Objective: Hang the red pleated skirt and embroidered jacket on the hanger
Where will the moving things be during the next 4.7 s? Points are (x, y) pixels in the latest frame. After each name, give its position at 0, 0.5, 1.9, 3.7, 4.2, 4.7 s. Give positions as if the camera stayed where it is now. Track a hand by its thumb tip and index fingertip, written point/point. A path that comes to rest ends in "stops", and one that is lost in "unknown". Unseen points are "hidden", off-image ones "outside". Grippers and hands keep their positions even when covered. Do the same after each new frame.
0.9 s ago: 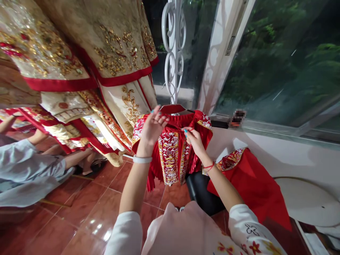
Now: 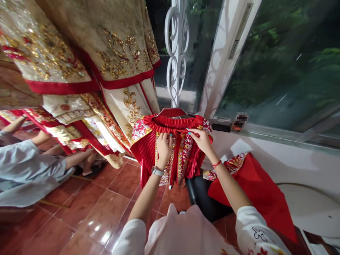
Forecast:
red embroidered jacket: (256, 190) (256, 190) (256, 190) (249, 187) (266, 192) (211, 202)
left hand: (172, 136)/(173, 136) (168, 141)/(166, 143) (161, 131)/(161, 134) unknown
right hand: (189, 133)/(185, 131) (195, 133)/(189, 136) (189, 126)/(187, 130) (279, 185)/(278, 172) (299, 203)/(299, 191) (246, 223)/(237, 196)

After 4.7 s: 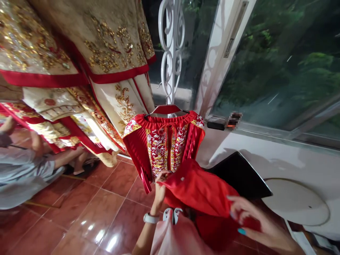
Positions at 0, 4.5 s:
red embroidered jacket: (205, 198) (181, 144)
left hand: (172, 177)/(175, 176) (151, 132)/(156, 128)

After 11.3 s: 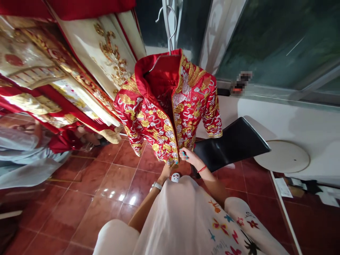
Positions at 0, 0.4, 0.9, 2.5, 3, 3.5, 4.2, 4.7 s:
red embroidered jacket: (169, 110) (170, 107) (171, 103) (165, 94) (168, 102) (171, 106) (174, 98) (175, 90)
left hand: (178, 163)/(176, 162) (177, 150)/(166, 140) unknown

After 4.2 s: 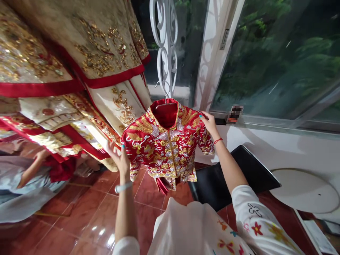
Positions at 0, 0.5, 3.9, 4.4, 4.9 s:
red pleated skirt: (162, 186) (162, 186) (165, 142) (167, 145) (166, 150)
red embroidered jacket: (167, 143) (168, 140) (256, 179) (252, 181) (252, 181)
left hand: (125, 149)/(118, 146) (128, 138)/(126, 137) (174, 178)/(176, 175) unknown
right hand: (200, 115)/(199, 111) (206, 123)/(205, 120) (227, 168)/(227, 166) (163, 161)/(159, 168) unknown

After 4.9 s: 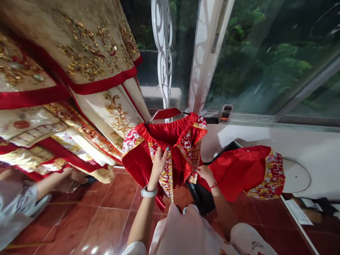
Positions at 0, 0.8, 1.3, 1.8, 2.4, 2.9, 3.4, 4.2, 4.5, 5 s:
red pleated skirt: (167, 154) (162, 146) (162, 144) (168, 175) (171, 178) (169, 156) (177, 159) (179, 156) (172, 156) (166, 147)
left hand: (169, 148)/(164, 154) (146, 150)/(140, 152) (119, 121)/(120, 118) (142, 171)/(143, 174) (132, 184)/(139, 166) (129, 147)/(130, 131) (145, 129)/(151, 122) (144, 132)/(148, 122) (147, 137)/(148, 118) (159, 162)/(155, 150)

